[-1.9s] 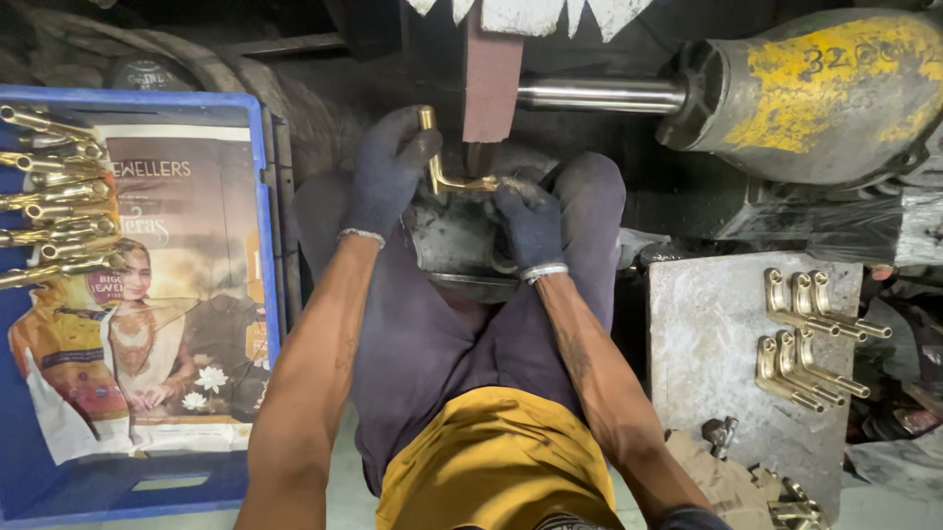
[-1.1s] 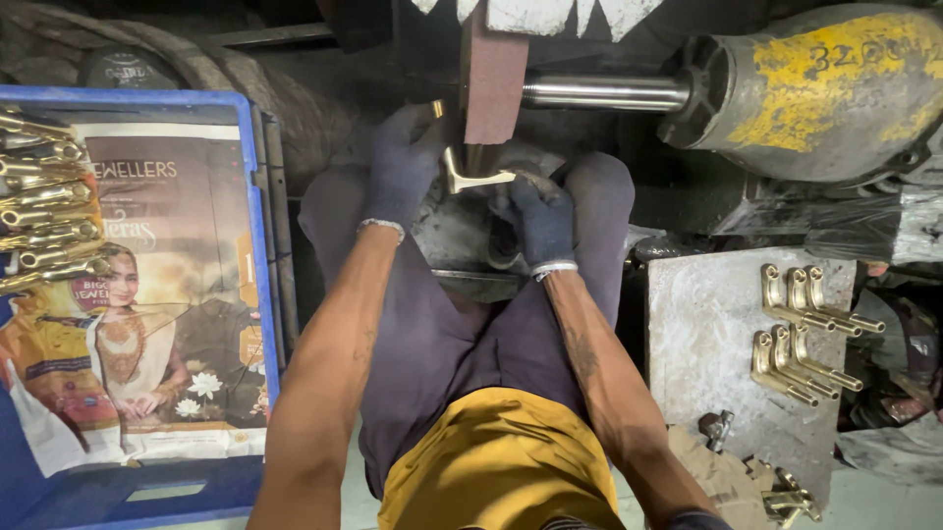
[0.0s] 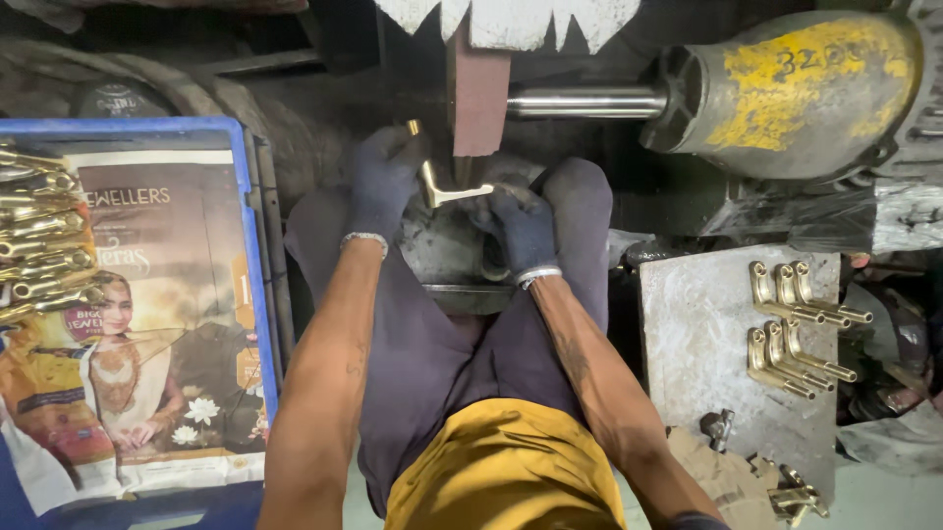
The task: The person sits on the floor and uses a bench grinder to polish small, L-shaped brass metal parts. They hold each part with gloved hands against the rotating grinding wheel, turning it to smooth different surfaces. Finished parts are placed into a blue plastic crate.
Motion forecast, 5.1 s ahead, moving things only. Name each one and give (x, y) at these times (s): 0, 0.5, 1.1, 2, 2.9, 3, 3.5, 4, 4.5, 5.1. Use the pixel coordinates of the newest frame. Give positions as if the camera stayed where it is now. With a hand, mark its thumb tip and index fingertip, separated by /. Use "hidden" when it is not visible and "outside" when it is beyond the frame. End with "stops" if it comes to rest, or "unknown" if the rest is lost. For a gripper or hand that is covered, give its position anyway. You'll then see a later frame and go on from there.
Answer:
L-shaped brass part: (436, 194) (477, 280) (496, 321) (434, 233) (441, 223) (442, 221) (533, 293) (605, 306) (659, 325) (594, 298)
left hand: (425, 139)/(424, 143) (446, 313)/(431, 284) (506, 388)/(470, 356) (392, 236)/(382, 215) (399, 213)/(398, 217) (400, 213)/(399, 214) (497, 315)/(489, 288) (546, 317)/(564, 313) (621, 343)/(618, 314) (521, 332)/(531, 298)
right hand: (494, 191)/(482, 196) (537, 277)/(523, 252) (571, 304)/(559, 279) (499, 233)/(488, 216) (465, 184)/(461, 192) (462, 191)/(458, 189) (601, 307)/(588, 288) (585, 347)/(572, 320) (638, 339)/(636, 301) (550, 333)/(546, 294)

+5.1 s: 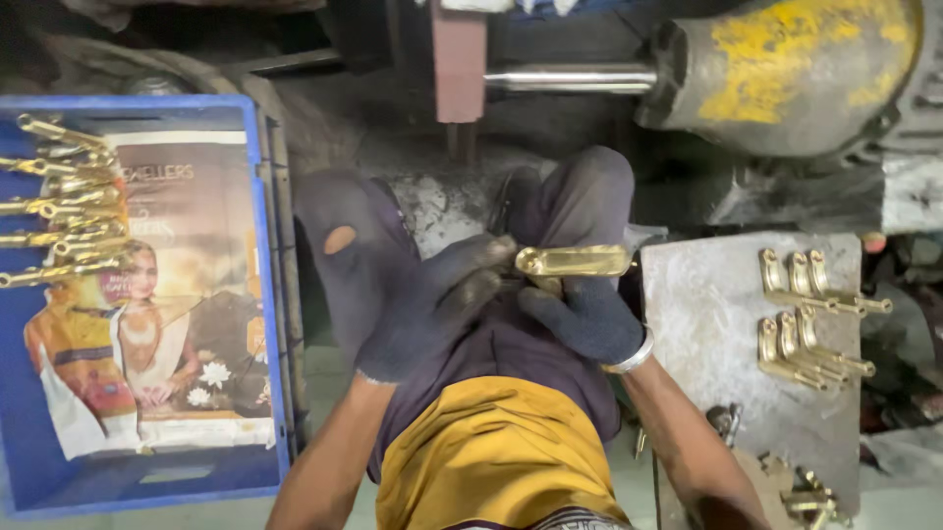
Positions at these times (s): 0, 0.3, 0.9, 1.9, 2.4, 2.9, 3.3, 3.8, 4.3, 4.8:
L-shaped brass part: (567, 261) (488, 207) (460, 170) (459, 222) (449, 199) (450, 195) (457, 206) stops
left hand: (491, 285)/(502, 254) (447, 220)/(455, 199) (437, 176)/(443, 185) (435, 213)/(449, 210) (441, 180)/(451, 184) (434, 185)/(445, 179) (445, 194)/(453, 184) (440, 190)/(449, 183) (440, 191)/(452, 185) (433, 206)/(440, 194)
right hand: (528, 300)/(526, 264) (483, 222)/(480, 204) (459, 186)/(461, 166) (427, 274)/(423, 267) (418, 214)/(423, 207) (429, 223)/(429, 207) (437, 223)/(439, 211) (426, 235)/(427, 220) (426, 229)/(427, 211) (429, 259)/(433, 252)

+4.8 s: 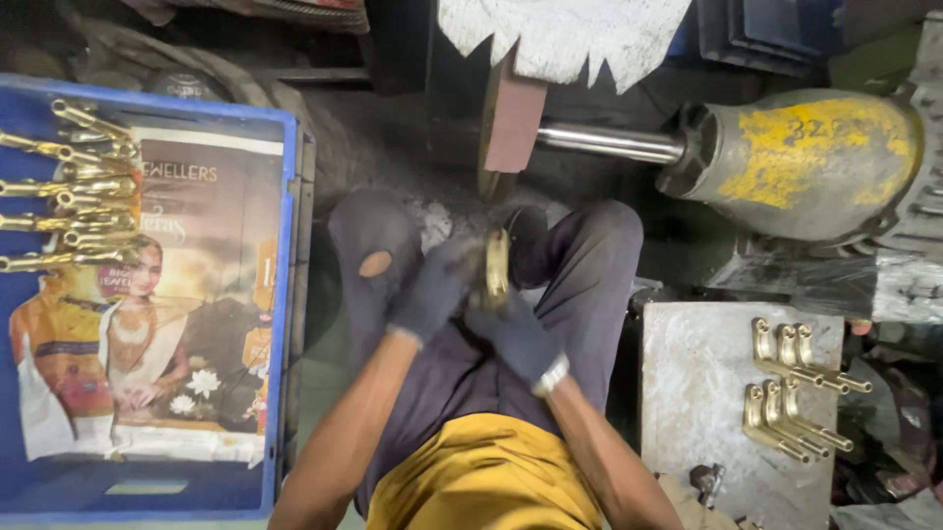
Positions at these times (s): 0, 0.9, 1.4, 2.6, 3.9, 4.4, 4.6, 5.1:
L-shaped brass part: (497, 265) (505, 276) (497, 221) (601, 361) (482, 217) (471, 218) (492, 234) (501, 288)
short steel rod tool: (713, 481) (713, 481) (713, 481) (713, 481) (713, 481) (713, 481) (713, 481) (735, 462)
left hand: (474, 257)/(480, 244) (421, 277)/(448, 252) (443, 241)/(449, 217) (529, 379)/(568, 334) (465, 246)/(463, 228) (471, 247)/(460, 229) (481, 281)/(473, 255) (523, 346)/(521, 306)
right hand: (469, 311)/(473, 304) (519, 301)/(515, 285) (494, 245)/(491, 235) (533, 367)/(559, 350) (539, 237)/(539, 210) (528, 223)/(523, 212) (559, 248)/(550, 231) (732, 454)/(744, 460)

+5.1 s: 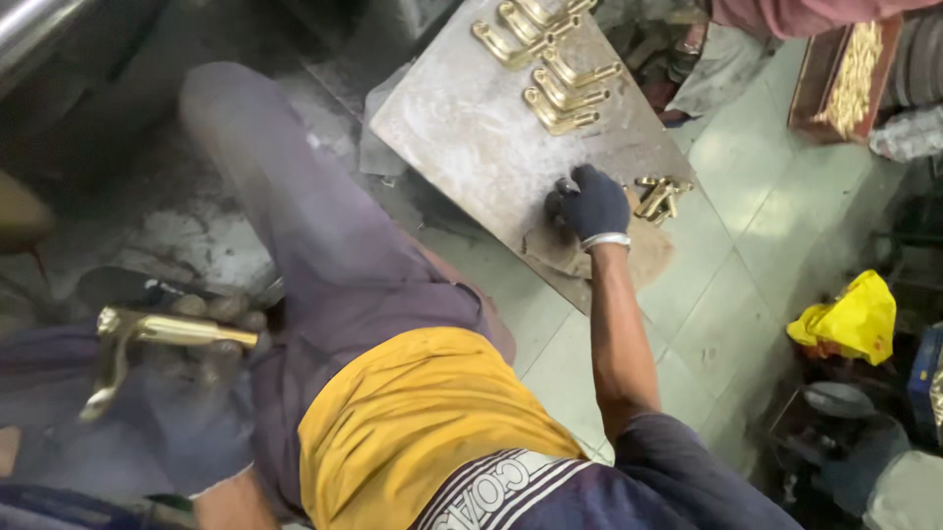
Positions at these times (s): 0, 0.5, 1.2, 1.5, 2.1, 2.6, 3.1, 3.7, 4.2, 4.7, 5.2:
L-shaped brass part: (144, 328) (203, 337) (225, 446) (166, 408) (52, 307) (99, 247) (92, 232) (78, 244) (81, 248) (72, 265) (72, 266)
short steel rod tool: (569, 187) (601, 150) (257, 363) (226, 330) (109, 248) (152, 196) (154, 176) (127, 211) (133, 205) (128, 214) (125, 220)
left hand: (249, 341)/(205, 309) (248, 386)/(237, 340) (214, 490)/(212, 414) (111, 482)/(101, 435) outside (42, 310)/(25, 291) (32, 298)/(30, 285) (18, 313)/(23, 299) (12, 312)/(30, 297) stops
right hand: (561, 183)/(574, 177) (598, 168)/(608, 163) (271, 361)/(212, 358) (232, 341)/(182, 334) (115, 256)/(96, 239) (145, 207)/(135, 195) (142, 196)/(132, 191) (118, 202)/(125, 210) (122, 211)/(121, 207) (113, 212)/(122, 213) (109, 211)/(124, 216)

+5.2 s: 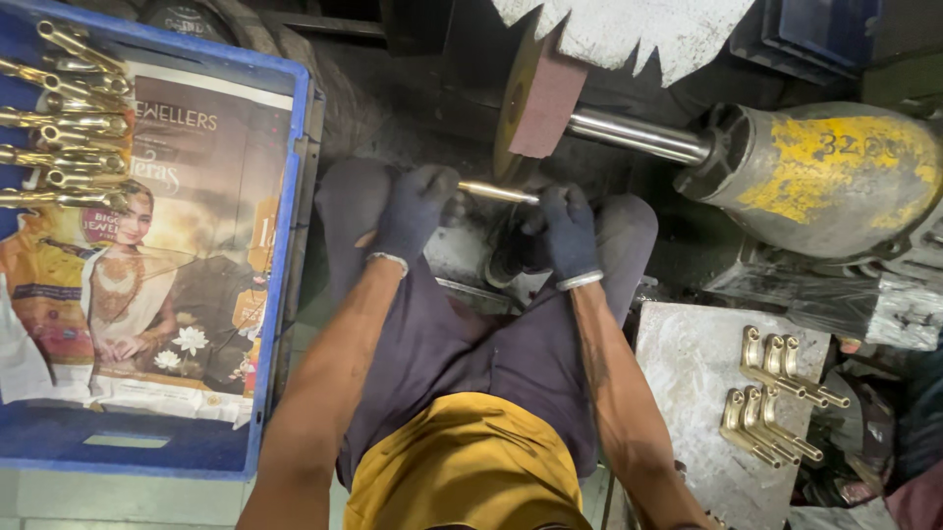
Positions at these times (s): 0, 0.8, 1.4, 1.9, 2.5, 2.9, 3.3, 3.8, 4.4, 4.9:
L-shaped brass part: (497, 191) (506, 197) (497, 197) (498, 194) (490, 196) (513, 196) (510, 197) (512, 196) (483, 218) (519, 336)
short steel rod tool: (539, 200) (546, 203) (540, 203) (538, 200) (523, 196) (545, 197) (540, 198) (542, 196) (524, 228) (551, 391)
left hand: (450, 176)/(458, 179) (462, 182)/(467, 189) (453, 184)/(461, 185) (456, 183)/(462, 183) (440, 175)/(445, 189) (463, 173)/(470, 177) (460, 170)/(464, 186) (462, 173)/(467, 187) (432, 176)/(443, 185) (504, 305)/(511, 288)
right hand: (549, 193)/(545, 200) (557, 193)/(552, 199) (548, 197)/(549, 195) (549, 190)/(550, 194) (533, 188)/(532, 192) (555, 186)/(556, 196) (553, 184)/(550, 196) (558, 183)/(552, 197) (539, 237)/(533, 233) (546, 403)/(560, 382)

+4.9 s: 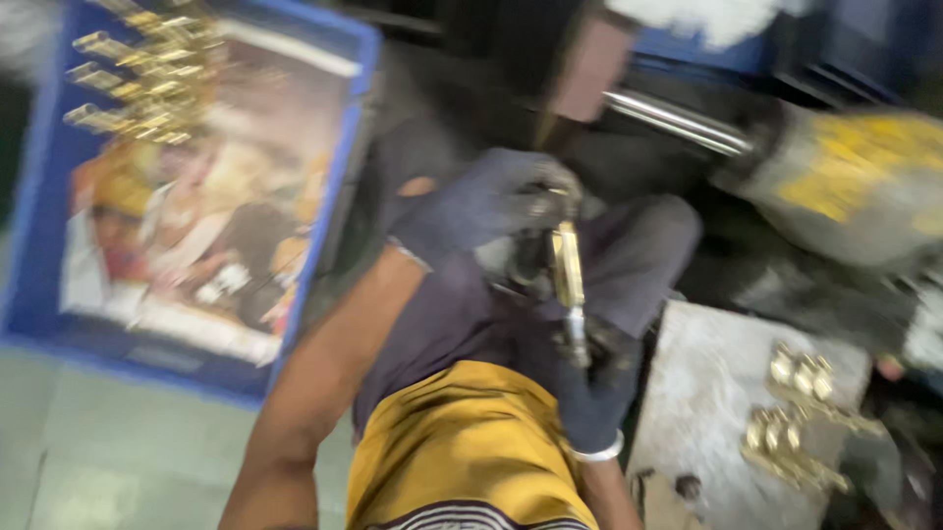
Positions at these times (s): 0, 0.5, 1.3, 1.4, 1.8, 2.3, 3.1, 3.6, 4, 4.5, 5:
L-shaped brass part: (566, 258) (224, 197) (165, 108) (163, 106) (154, 94) (157, 85) hidden hidden hidden (244, 104) (244, 104)
short steel rod tool: (578, 333) (559, 286) (544, 277) (544, 277) (546, 276) (549, 276) (698, 428) (707, 453) (715, 477) (726, 511) (726, 511)
L-shaped brass part: (762, 459) (762, 459) (762, 459) (762, 459) (762, 459) (762, 459) (762, 459) (762, 459) (763, 464) (670, 375) (632, 346)
left hand: (568, 205)/(575, 199) (261, 203)/(242, 184) (192, 122)/(176, 111) (195, 129)/(175, 114) (191, 127)/(169, 113) (187, 115)/(162, 95) (256, 237)/(233, 210) (526, 308)/(534, 280) (608, 373)/(624, 343) (652, 378)/(674, 331) (597, 353)/(617, 298)
right hand: (569, 343)/(589, 325) (565, 305)/(568, 288) (548, 293)/(556, 272) (548, 292)/(556, 272) (547, 292)/(556, 272) (552, 289)/(562, 270) (694, 434)/(711, 436) (744, 495)/(770, 515) (790, 505)/(793, 508) (733, 434)/(745, 422) (708, 382)/(706, 370)

